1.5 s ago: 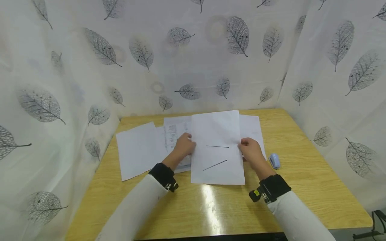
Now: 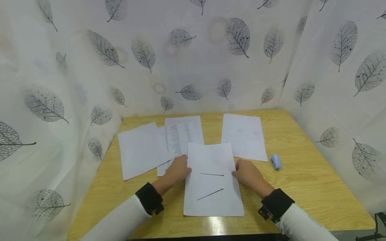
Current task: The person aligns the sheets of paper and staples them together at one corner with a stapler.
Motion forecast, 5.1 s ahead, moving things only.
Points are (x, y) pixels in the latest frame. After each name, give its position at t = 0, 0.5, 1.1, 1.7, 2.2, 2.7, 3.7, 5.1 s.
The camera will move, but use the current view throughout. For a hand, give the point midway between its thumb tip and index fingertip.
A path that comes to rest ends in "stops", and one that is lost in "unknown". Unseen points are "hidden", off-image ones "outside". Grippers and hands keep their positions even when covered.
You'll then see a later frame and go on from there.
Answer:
white sheet with faint markings: (244, 136) (244, 136) (244, 136) (244, 136) (244, 136) (247, 135) (255, 116) (213, 163)
left hand: (188, 163) (189, 163) (197, 158) (223, 136) (227, 132) (227, 132) (231, 122) (188, 156)
right hand: (235, 174) (236, 175) (237, 168) (252, 139) (265, 135) (263, 139) (272, 123) (236, 166)

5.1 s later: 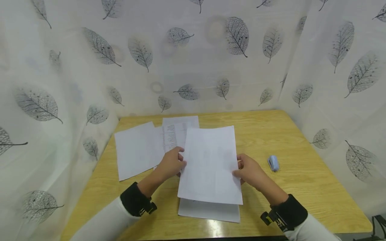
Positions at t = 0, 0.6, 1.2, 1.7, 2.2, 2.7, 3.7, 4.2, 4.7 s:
white sheet with faint markings: (210, 164) (207, 181) (208, 183) (209, 183) (219, 181) (223, 179) (224, 198) stops
left hand: (185, 156) (184, 172) (184, 172) (186, 173) (197, 174) (204, 173) (191, 161) (152, 146) (122, 157)
right hand: (234, 167) (232, 184) (235, 184) (235, 175) (242, 171) (247, 169) (224, 152) (191, 146) (168, 152)

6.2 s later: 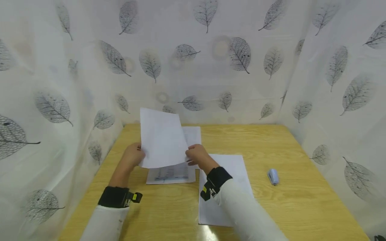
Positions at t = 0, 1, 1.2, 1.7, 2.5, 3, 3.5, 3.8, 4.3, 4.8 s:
plain white sheet: (163, 139) (211, 157) (219, 164) (226, 182) (232, 186) (234, 186) (237, 183) (237, 181) (238, 185) (238, 185)
left hand: (142, 151) (184, 153) (191, 159) (198, 178) (200, 182) (203, 182) (206, 180) (206, 178) (204, 175) (181, 156)
right hand: (188, 152) (230, 151) (236, 157) (245, 175) (249, 181) (249, 178) (248, 176) (248, 175) (247, 173) (226, 156)

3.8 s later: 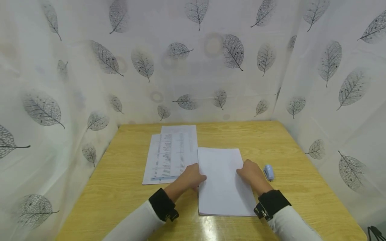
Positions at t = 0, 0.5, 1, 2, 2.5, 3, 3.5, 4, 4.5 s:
sheet with printed table: (168, 157) (168, 157) (168, 157) (168, 157) (169, 161) (175, 155) (194, 151) (213, 164) (222, 176)
left hand: (202, 177) (200, 173) (176, 155) (148, 156) (149, 163) (153, 156) (170, 153) (189, 163) (197, 176)
right hand: (243, 172) (242, 170) (221, 154) (192, 158) (191, 159) (199, 153) (219, 152) (238, 164) (247, 178)

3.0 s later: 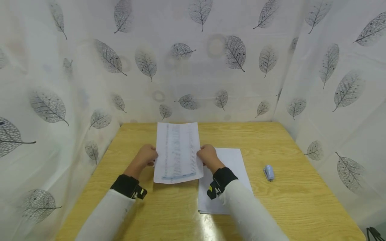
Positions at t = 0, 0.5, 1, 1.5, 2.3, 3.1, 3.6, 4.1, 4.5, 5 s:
sheet with printed table: (178, 153) (197, 149) (215, 162) (223, 174) (226, 179) (224, 180) stops
left hand: (155, 155) (172, 152) (190, 162) (198, 175) (201, 180) (197, 177) (194, 171) (201, 171) (180, 154) (160, 149)
right hand: (200, 153) (220, 151) (239, 163) (248, 177) (252, 185) (245, 175) (225, 166) (210, 162) (198, 152) (197, 151)

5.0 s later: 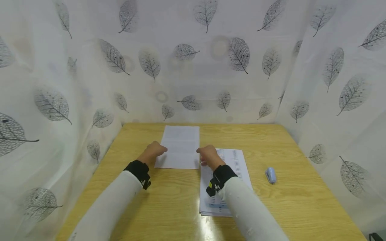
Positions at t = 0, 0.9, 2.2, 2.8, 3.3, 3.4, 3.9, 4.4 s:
creased white sheet: (179, 146) (180, 146) (195, 142) (214, 153) (225, 164) (226, 167) (228, 176) (228, 180)
left hand: (162, 150) (162, 152) (174, 146) (190, 146) (199, 158) (200, 161) (202, 172) (201, 177)
right hand: (199, 152) (200, 153) (214, 144) (234, 151) (244, 163) (245, 165) (248, 174) (248, 178)

